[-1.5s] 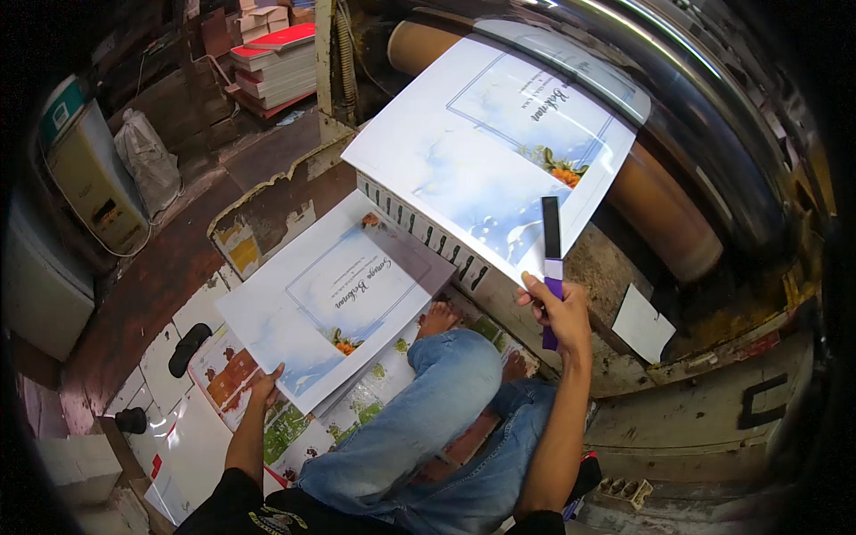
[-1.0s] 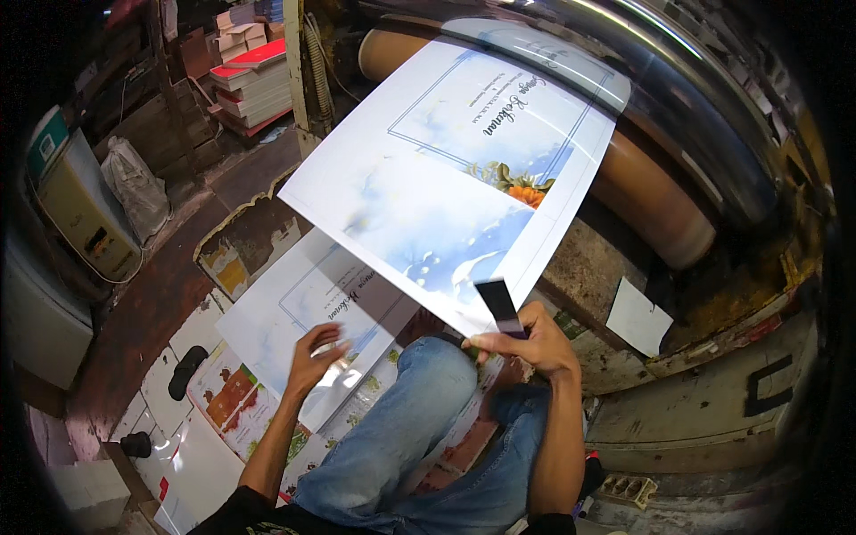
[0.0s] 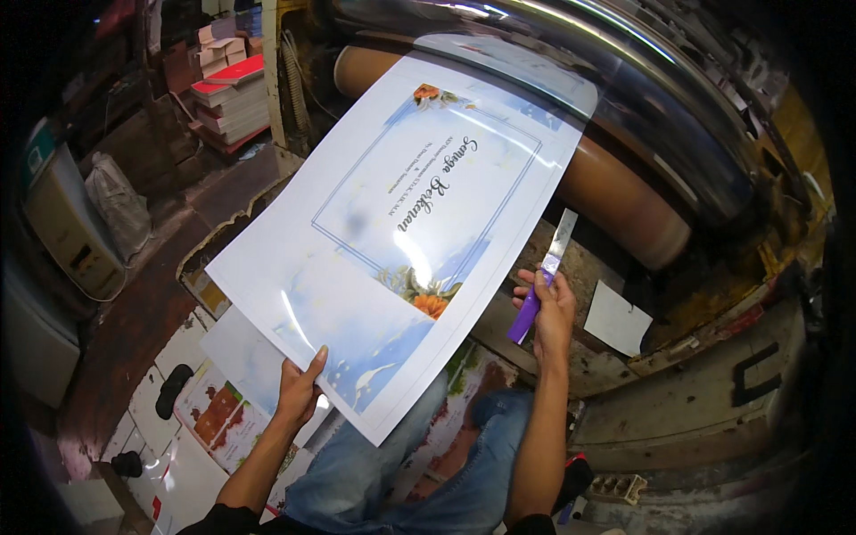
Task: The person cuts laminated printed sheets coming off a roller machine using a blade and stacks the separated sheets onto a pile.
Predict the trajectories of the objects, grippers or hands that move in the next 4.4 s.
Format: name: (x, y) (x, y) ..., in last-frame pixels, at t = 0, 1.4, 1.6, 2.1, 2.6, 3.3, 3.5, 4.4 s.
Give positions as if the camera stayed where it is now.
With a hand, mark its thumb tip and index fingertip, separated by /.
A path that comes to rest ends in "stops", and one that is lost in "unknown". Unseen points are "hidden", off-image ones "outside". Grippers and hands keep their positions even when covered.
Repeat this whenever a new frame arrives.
purple-handled blade: (544, 277) (560, 214) (554, 216) (551, 239) (513, 266) (525, 289) (596, 390) (643, 478)
laminated blue floral sheet: (408, 234) (362, 299) (349, 311) (293, 346) (299, 319) (452, 351) stops
laminated blue floral sheet: hidden (473, 114) (472, 125) (481, 136) (453, 137) (503, 183) (463, 180) (406, 237)
left hand: (323, 348)/(323, 347) (273, 433)/(269, 418) (257, 432)/(254, 417) (233, 432)/(223, 418) (268, 384)/(260, 379) (377, 248)/(400, 240) (381, 263)/(384, 255) (323, 347)/(320, 334)
right hand: (543, 270)/(537, 265) (534, 196)/(547, 211) (525, 215)/(533, 228) (527, 244)/(532, 260) (501, 282)/(504, 300) (521, 325)/(515, 343) (599, 399)/(598, 391) (638, 477)/(639, 466)

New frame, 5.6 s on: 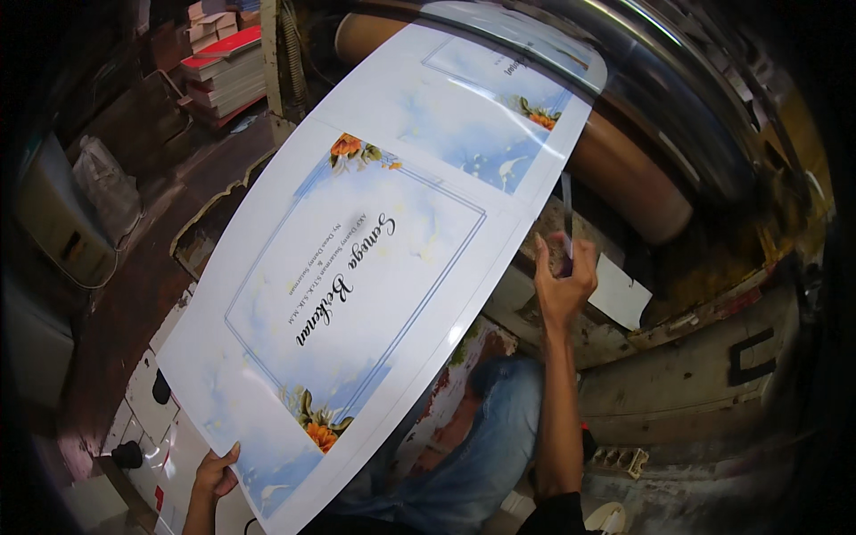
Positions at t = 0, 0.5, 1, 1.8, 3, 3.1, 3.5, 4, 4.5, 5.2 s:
purple-handled blade: (567, 238) (355, 392) (313, 424) (239, 530) (459, 512) (471, 489) (513, 327) (482, 336) (397, 358) (331, 416)
laminated blue floral sheet: (328, 314) (263, 411) (236, 405) (192, 425) (192, 425) (192, 425) (192, 425) (192, 425) (192, 425) hidden
laminated blue floral sheet: (461, 104) (264, 333) (250, 365) (154, 474) (208, 412) (208, 409) (227, 401) (248, 403) (257, 396) (257, 369)
laminated blue floral sheet: hidden hidden hidden hidden (366, 126) (366, 126) (366, 126) (366, 120) (323, 269) (277, 305)
left hand: (236, 447)/(236, 429) (208, 494)/(205, 481) (201, 464)/(199, 454) (216, 455)/(208, 429) (182, 489)/(181, 471) (183, 491)/(182, 468) (189, 495)/(191, 475) (192, 499)/(191, 485) (205, 458)/(203, 450) (254, 407)/(248, 405)
right hand: (543, 243)/(553, 231) (361, 406)/(343, 396) (323, 439)/(312, 425) outside/(239, 523) (462, 507)/(457, 493) (480, 477)/(470, 466) (508, 303)/(498, 306) (503, 322)/(469, 284) (405, 367)/(392, 348) (306, 421)/(308, 410)

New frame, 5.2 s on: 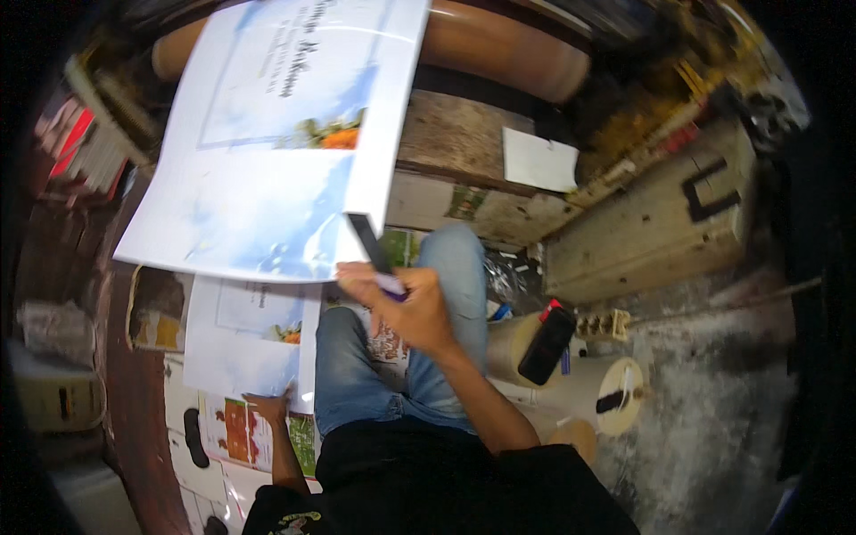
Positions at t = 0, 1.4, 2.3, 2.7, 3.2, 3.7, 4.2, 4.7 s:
purple-handled blade: (380, 263) (519, 365) (483, 149) (468, 140) (447, 121) (417, 135) (467, 187) (487, 163)
laminated blue floral sheet: (250, 334) hidden hidden hidden hidden (312, 171) hidden hidden
laminated blue floral sheet: (281, 134) (251, 211) (290, 266) (302, 292) (296, 324) (254, 339) (237, 313) (184, 236)
laminated blue floral sheet: hidden (370, 5) (370, 5) (370, 5) (364, 11) outside outside outside
left hand: (268, 381)/(261, 387) (220, 372)/(229, 361) (269, 444)/(262, 427) (285, 464)/(282, 450) (273, 476)/(263, 469) (249, 446)/(239, 443) (235, 367)/(224, 374) (276, 182)/(236, 185)
right hand: (355, 286)/(349, 277) (532, 380)/(529, 371) (481, 129)/(474, 129) (465, 153)/(469, 142) (454, 130)/(428, 113) (440, 148)/(412, 129) (481, 197)/(437, 153) (504, 176)/(460, 135)

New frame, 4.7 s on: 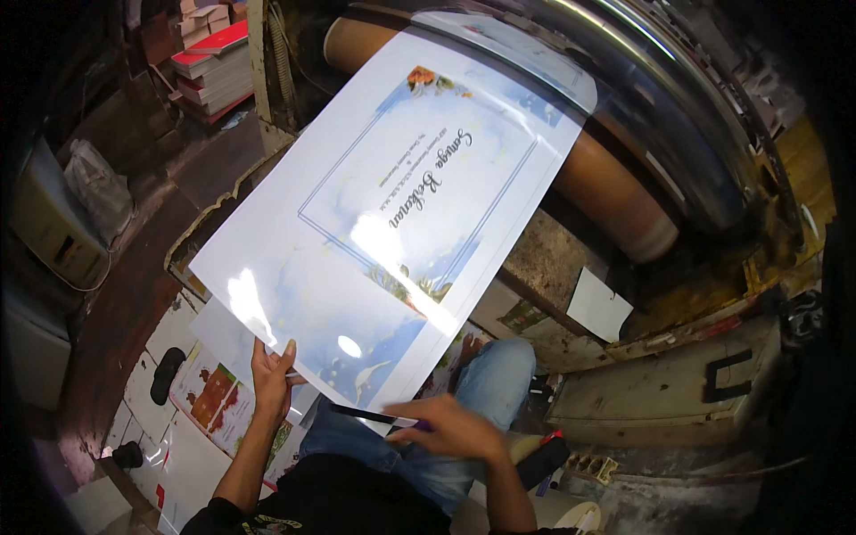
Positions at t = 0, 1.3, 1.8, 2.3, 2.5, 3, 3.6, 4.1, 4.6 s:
purple-handled blade: (388, 419) (598, 147) (587, 113) outside outside outside outside outside outside
laminated blue floral sheet: (395, 221) (404, 205) (404, 200) (306, 133) (325, 98) (374, 100) (384, 6) stops
laminated blue floral sheet: (515, 83) (515, 83) (508, 50) outside outside outside outside stops
left hand: (294, 345)/(275, 321) (296, 330)/(286, 312) (288, 327)/(284, 316) (111, 230)/(115, 237) (209, 128)/(206, 136) (305, 108)/(279, 119) outside outside outside
right hand: (396, 427)/(383, 397) (599, 135)/(590, 139) (588, 114)/(580, 89) outside outside outside outside outside outside

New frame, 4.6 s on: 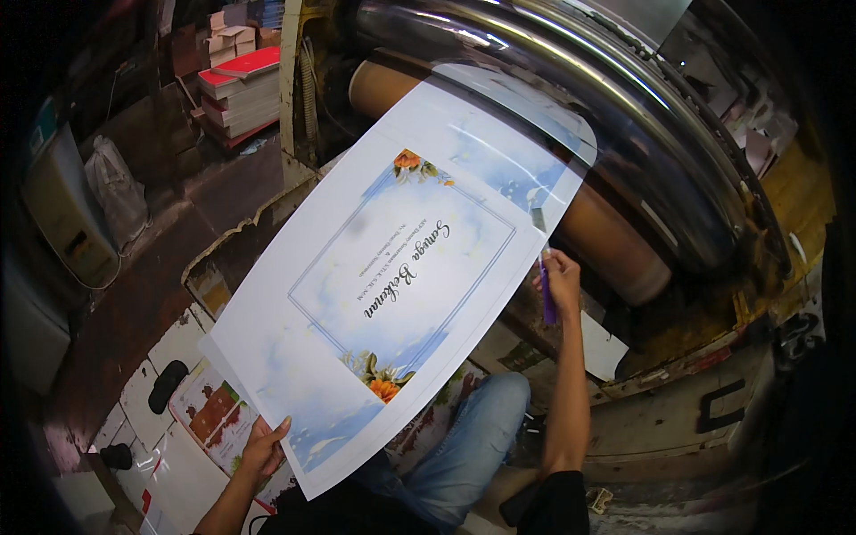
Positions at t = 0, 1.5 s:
purple-handled blade: (543, 263) (660, 472)
laminated blue floral sheet: (368, 301) (344, 440)
laminated blue floral sheet: (488, 147) (539, 229)
left hand: (289, 422)/(287, 405) (297, 524)/(290, 516)
right hand: (546, 250)/(539, 253) (658, 484)/(663, 470)

